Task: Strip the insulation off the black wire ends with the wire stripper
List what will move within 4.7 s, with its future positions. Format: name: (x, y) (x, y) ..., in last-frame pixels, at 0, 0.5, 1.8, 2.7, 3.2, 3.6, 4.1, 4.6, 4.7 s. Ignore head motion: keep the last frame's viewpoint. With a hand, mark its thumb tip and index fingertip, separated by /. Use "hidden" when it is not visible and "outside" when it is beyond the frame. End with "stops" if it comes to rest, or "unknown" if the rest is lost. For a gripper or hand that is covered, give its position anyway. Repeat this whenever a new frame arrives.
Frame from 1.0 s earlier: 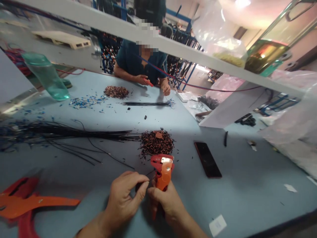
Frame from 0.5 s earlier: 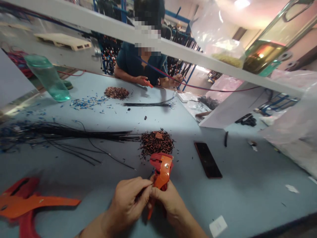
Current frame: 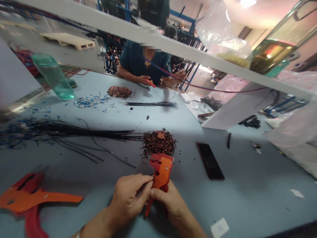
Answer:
orange and red wire stripper: (162, 173) (161, 173) (159, 175) (160, 179) (160, 181) (160, 181) (166, 179) (172, 185) (159, 192)
thin black wire: (152, 177) (149, 174) (144, 177) (124, 174) (122, 177) (122, 177) (117, 168) (120, 187) (120, 187)
left hand: (150, 182)/(155, 183) (145, 177)/(149, 185) (148, 176)/(153, 178) (151, 192)/(155, 182) (150, 195)/(154, 185) (149, 189)/(151, 187) (141, 177)/(143, 177) (152, 222)/(152, 193) (154, 233)/(155, 207)
right hand: (149, 192)/(149, 185) (149, 192)/(147, 192) (149, 195)/(147, 195) (150, 200)/(149, 199) (149, 194)/(155, 197) (144, 195)/(152, 201) (154, 195)/(153, 197) (157, 198)/(155, 185) (148, 211)/(145, 193)

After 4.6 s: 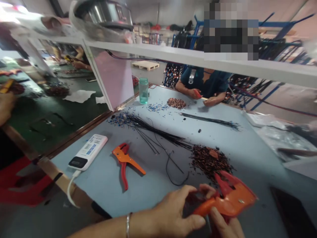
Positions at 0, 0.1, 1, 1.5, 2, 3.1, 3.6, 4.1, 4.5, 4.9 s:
orange and red wire stripper: (229, 202) (212, 198) (223, 197) (229, 206) (231, 211) (220, 188) (228, 188) (221, 191) (218, 189) (213, 194)
thin black wire: (172, 182) (172, 182) (172, 182) (172, 182) (172, 182) (172, 182) (172, 182) (189, 169) (174, 152) (192, 158)
left hand: (201, 219)/(202, 195) (206, 227)/(204, 210) (203, 210)/(218, 209) (205, 220)/(216, 218) (210, 230)/(214, 217) (200, 193)/(199, 216) (168, 147)/(168, 145) (187, 174)/(184, 171) (185, 169)/(184, 173) (187, 161)/(186, 165)
right hand: (208, 202)/(203, 191) (201, 205)/(195, 192) (218, 212)/(204, 197) (215, 208)/(205, 216) (214, 211)/(206, 221) (212, 211)/(203, 188) (223, 204)/(213, 192) (208, 201)/(205, 206) (208, 209)/(199, 196) (202, 218)/(194, 200)

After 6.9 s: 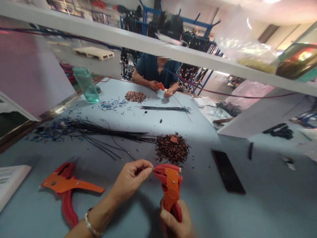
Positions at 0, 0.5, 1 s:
right hand: (163, 212)/(162, 211) (158, 211)/(160, 218) (158, 214)/(162, 219)

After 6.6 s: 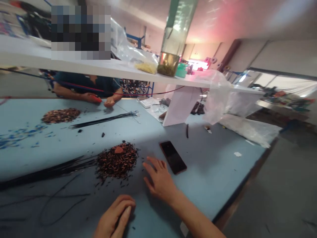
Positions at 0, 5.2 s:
left hand: (130, 211)/(136, 210) outside
right hand: (147, 179)/(142, 166) outside

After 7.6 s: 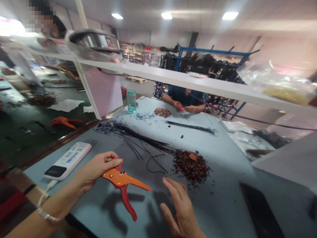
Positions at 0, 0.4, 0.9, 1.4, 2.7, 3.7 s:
orange and red wire stripper: (122, 180) (154, 182) (197, 172) (192, 173) (189, 190) (192, 178)
thin black wire: (148, 169) (148, 169) (153, 168) (163, 167) (153, 174) (146, 164)
left hand: (125, 162)/(119, 165) (157, 163)/(150, 168) (157, 159)/(159, 160) (160, 168)/(161, 170) (156, 156)/(155, 156) (143, 145)/(142, 145)
right hand: (165, 203)/(163, 182) (154, 210)/(163, 177) (189, 188)/(188, 174) (185, 191)/(182, 177) (186, 214)/(183, 193) (209, 189)/(192, 169)

